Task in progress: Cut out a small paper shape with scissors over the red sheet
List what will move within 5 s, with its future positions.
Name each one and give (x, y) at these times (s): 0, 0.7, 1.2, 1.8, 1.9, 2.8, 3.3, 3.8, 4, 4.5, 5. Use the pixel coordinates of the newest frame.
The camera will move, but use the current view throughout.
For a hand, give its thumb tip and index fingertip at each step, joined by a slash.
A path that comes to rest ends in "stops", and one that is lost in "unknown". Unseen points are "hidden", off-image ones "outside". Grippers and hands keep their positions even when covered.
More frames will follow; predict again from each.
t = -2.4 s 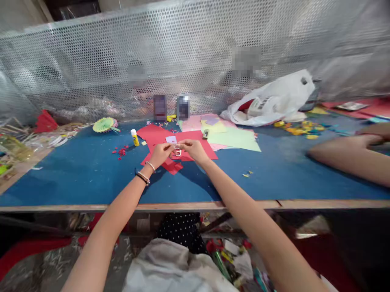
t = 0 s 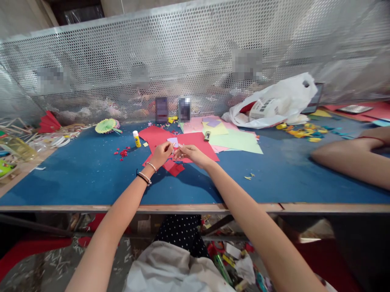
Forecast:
left hand: (174, 145)/(169, 152) (177, 145)/(174, 155) (177, 147)/(174, 155) (178, 146)/(176, 152) stops
right hand: (179, 147)/(176, 155) (176, 150)/(177, 149) (176, 149)/(177, 151) (180, 146)/(176, 149) (180, 146)/(176, 149) (180, 146)/(175, 146) (180, 145)/(176, 146) (180, 146)/(176, 146) (180, 145)/(176, 145) (179, 144)/(179, 146) (178, 145)/(175, 142)

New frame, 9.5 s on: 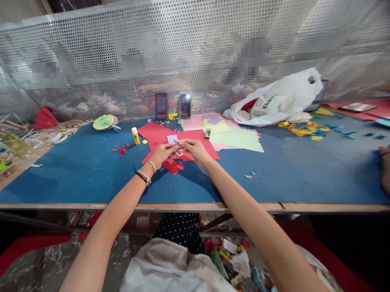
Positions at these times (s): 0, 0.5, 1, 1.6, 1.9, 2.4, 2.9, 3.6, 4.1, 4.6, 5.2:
left hand: (180, 146)/(182, 148) (178, 144)/(178, 148) (177, 145)/(177, 146) (180, 145)/(179, 148) (178, 141)/(180, 147) (179, 145)/(178, 151) (172, 139)/(170, 146) (177, 141)/(174, 147) stops
right hand: (179, 143)/(177, 144) (178, 144)/(173, 142) (178, 144)/(171, 143) (178, 145)/(175, 142) (178, 145)/(175, 142) (177, 149)/(175, 149) (175, 146)/(175, 147) (177, 145)/(175, 151) stops

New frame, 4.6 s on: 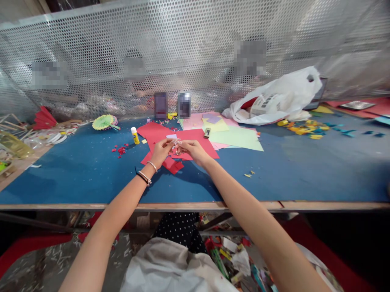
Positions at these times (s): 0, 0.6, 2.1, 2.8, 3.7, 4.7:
white-handled scissors: (179, 152) (179, 152) (179, 152) (181, 149) (181, 150) (184, 138)
small folded lilac paper piece: (175, 143) (174, 143) (175, 150) (171, 143) (163, 138) (159, 137)
left hand: (177, 140)/(177, 142) (176, 140)/(174, 144) (176, 149)/(170, 156) (173, 144)/(171, 149) (163, 136)/(163, 140) (159, 136)/(160, 136)
right hand: (178, 143)/(177, 150) (178, 142)/(174, 151) (174, 154)/(175, 157) (181, 151)/(187, 145) (186, 150)/(187, 147) (185, 143)/(187, 139)

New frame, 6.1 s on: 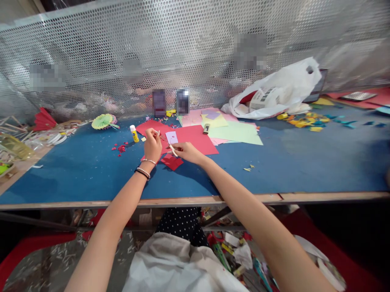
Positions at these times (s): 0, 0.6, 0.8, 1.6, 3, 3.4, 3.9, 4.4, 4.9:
small folded lilac paper piece: (159, 133) (163, 132) (163, 133) (171, 137) (171, 138) (171, 138) (170, 136) (169, 136) (164, 134)
left hand: (159, 133)/(157, 133) (159, 128)/(164, 130) (161, 129)/(167, 131) (172, 138)/(175, 143) (174, 137)/(170, 146) (175, 138)/(172, 148) (174, 136)/(171, 148) (172, 134)/(169, 146) (165, 132)/(165, 143)
right hand: (171, 151)/(171, 154) (171, 150)/(169, 152) (171, 150)/(169, 152) (170, 150)/(175, 157) (173, 147)/(180, 156) stops

